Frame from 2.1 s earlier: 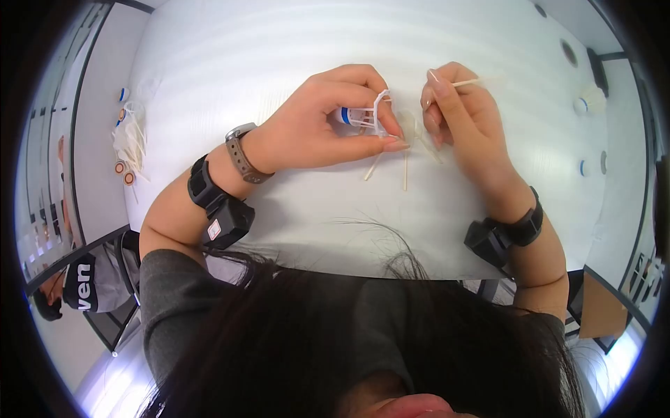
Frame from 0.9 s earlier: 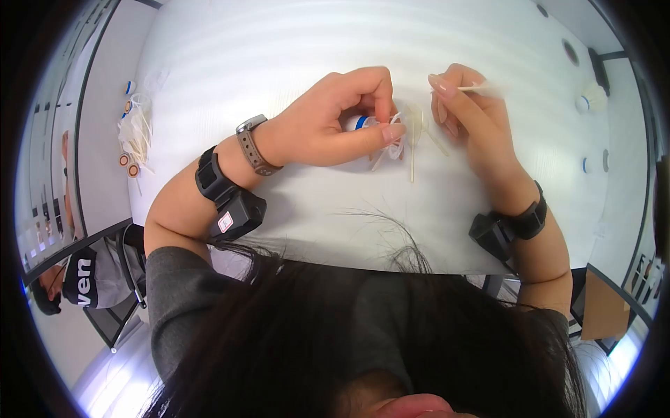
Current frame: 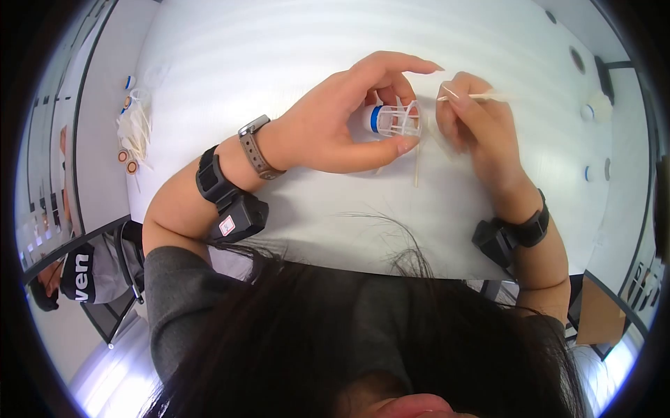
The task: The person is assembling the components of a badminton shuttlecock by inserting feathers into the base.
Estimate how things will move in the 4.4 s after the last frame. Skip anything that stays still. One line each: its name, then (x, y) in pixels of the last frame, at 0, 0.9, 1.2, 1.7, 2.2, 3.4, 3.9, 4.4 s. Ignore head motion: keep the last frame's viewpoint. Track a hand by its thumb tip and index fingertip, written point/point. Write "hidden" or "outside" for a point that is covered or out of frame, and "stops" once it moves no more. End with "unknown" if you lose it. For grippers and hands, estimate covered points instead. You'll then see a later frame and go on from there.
white plastic shuttlecock base with blue band: (393, 119) (385, 126) (385, 134) (383, 134) (382, 135) (386, 132) (382, 131) (382, 123)
white feather: (478, 96) (460, 97) (449, 108) (439, 105) (440, 104) (446, 98) (448, 114) (456, 97)
left hand: (403, 146)/(431, 78) (392, 89)/(414, 96) (397, 79)/(418, 91) (394, 74)/(413, 92) (393, 76)/(413, 93) (402, 83)/(432, 84) (402, 81)/(432, 86) (399, 65)/(427, 79)
right hand: (453, 84)/(451, 118) (428, 100)/(424, 136) (411, 119)/(411, 151) (405, 115)/(409, 154) (406, 114)/(409, 152) (409, 109)/(409, 120) (403, 116)/(402, 110) (417, 108)/(416, 102)

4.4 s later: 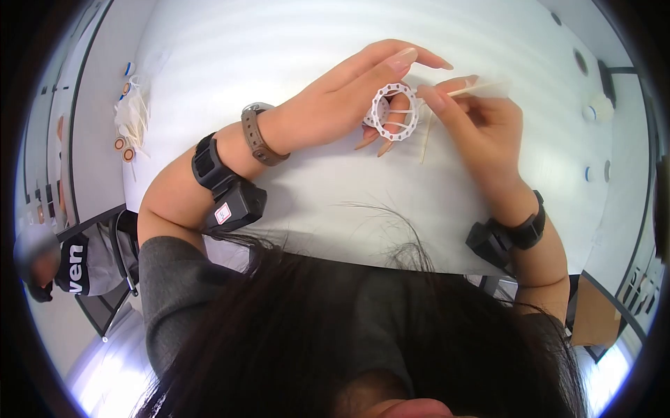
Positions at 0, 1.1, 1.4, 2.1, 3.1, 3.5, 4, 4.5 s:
white plastic shuttlecock base with blue band: (390, 112) (370, 87) (375, 92) (379, 96) (373, 90) (376, 96) (375, 96) (373, 101)
white feather: (466, 90) (435, 83) (438, 103) (413, 99) (412, 101) (410, 104) (414, 104) (409, 102)
left hand: (411, 53)/(437, 71) (376, 35)/(386, 64) (378, 35)/(389, 77) (381, 35)/(390, 81) (380, 43)/(393, 80) (385, 45)/(389, 79) (384, 47)/(386, 82) (386, 49)/(387, 85)
right hand: (426, 99)/(424, 93) (434, 90)/(428, 68) (427, 103)/(427, 91) (423, 105)/(426, 107) (427, 110)/(422, 103) (424, 112)/(422, 110) (418, 113)/(413, 101) (418, 113)/(405, 104)

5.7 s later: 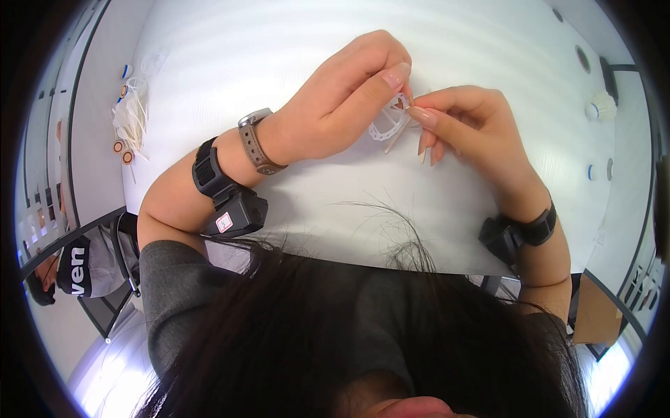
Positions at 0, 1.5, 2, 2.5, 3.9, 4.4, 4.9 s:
white plastic shuttlecock base with blue band: (387, 119) (393, 101) (394, 98) (393, 101) (401, 91) (401, 87) (396, 84)
white feather: (415, 113) (454, 123) (456, 132) (454, 127) (474, 133) (485, 131) (476, 103)
left hand: (388, 74)/(390, 94) (410, 98)/(419, 96) (412, 129)/(421, 108) (417, 131)/(418, 109) (432, 103)/(430, 101) (428, 102)/(433, 94) (424, 101)/(432, 86)
right hand: (420, 116)/(406, 113) (434, 111)/(427, 93) (436, 115)/(428, 92) (436, 113)/(431, 93) (450, 108)/(447, 89) (449, 105)/(438, 76) (443, 98)/(454, 94)

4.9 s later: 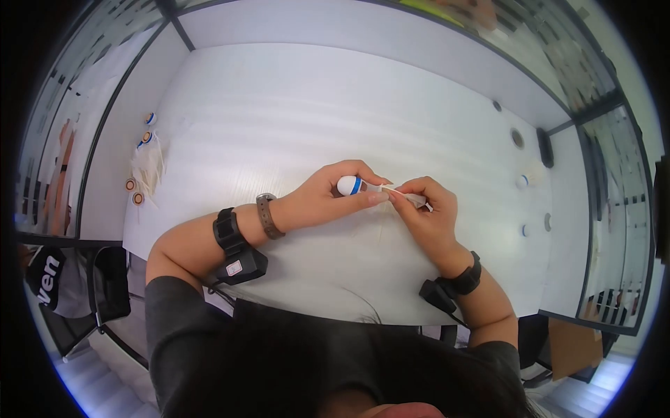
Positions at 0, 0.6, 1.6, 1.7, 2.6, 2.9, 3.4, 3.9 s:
white feather: (410, 198) (407, 194) (411, 198) (412, 201) (410, 206) (396, 198) (389, 199) (406, 205)
right hand: (388, 196)/(396, 193) (392, 194)/(397, 194) (394, 190)/(389, 200) (393, 192)/(388, 203) (390, 195)/(387, 206) (391, 193)/(383, 211) (387, 201)/(394, 203) (390, 197)/(388, 201)

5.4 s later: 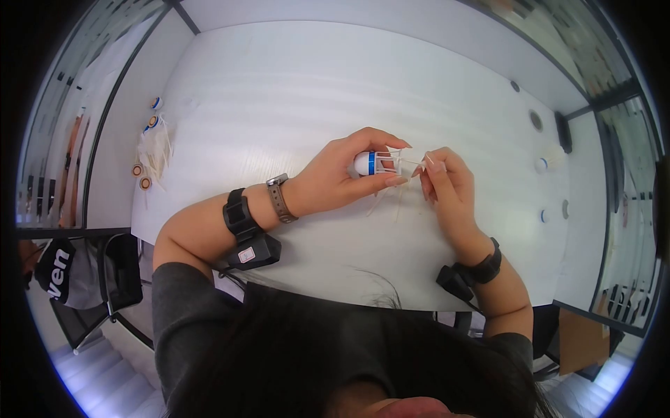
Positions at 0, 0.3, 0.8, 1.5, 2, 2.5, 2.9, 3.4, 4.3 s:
white plastic shuttlecock base with blue band: (377, 163) (377, 165) (359, 156) (379, 178) (383, 238) (384, 221) (383, 212) (386, 169) (362, 131)
white feather: (421, 164) (430, 163) (438, 154) (441, 148) (388, 58) (336, 47) (294, 44) stops
left hand: (391, 179)/(400, 149) (390, 176)/(402, 154) (380, 150)/(395, 134) (388, 184)/(405, 148) (392, 244)/(418, 233) (392, 233)/(411, 217) (391, 208)/(408, 201) (385, 148)/(401, 155) (352, 116)/(375, 109)
right hand: (428, 159)/(417, 169) (442, 158)/(432, 163) (455, 146)/(448, 165) (455, 139)/(443, 157) (382, 97)/(389, 54) (421, 153)/(421, 136) (428, 218)/(433, 177) (416, 182)/(405, 168) (384, 232)/(369, 184)

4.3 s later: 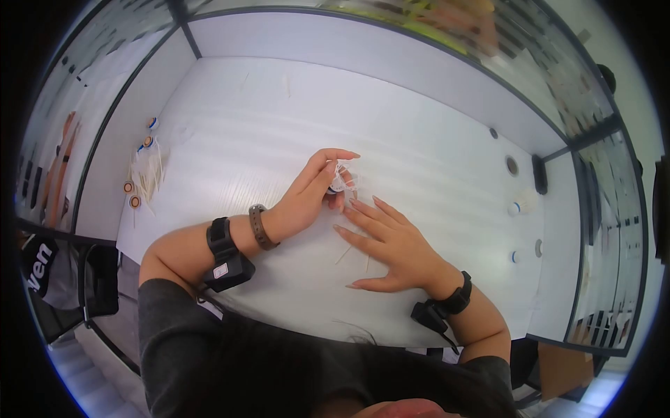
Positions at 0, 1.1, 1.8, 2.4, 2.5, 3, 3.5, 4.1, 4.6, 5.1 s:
white plastic shuttlecock base with blue band: (340, 180) (337, 189) (339, 197) (339, 198) (338, 198) (339, 196) (346, 214) (341, 202) (343, 206) (351, 224)
white feather: (349, 249) hidden hidden hidden hidden (364, 216) (370, 217) (386, 220) (390, 211) (393, 219)
left hand: (332, 166)/(354, 159) (314, 155)/(353, 189) (323, 165)/(350, 196) (325, 169)/(350, 197) (325, 169)/(351, 199) (321, 167)/(349, 193) (365, 243)/(373, 196) (367, 214)/(355, 208) (366, 217)/(354, 215) (367, 236)/(359, 230)
right hand: (355, 273)/(343, 230) (369, 232)/(364, 213) (352, 264)/(348, 215) (360, 250)/(352, 212) (359, 254)/(351, 214) (372, 236)/(366, 217) (376, 233)/(374, 223) (386, 226)/(383, 213) (406, 209)/(400, 201) (411, 208)/(406, 201)

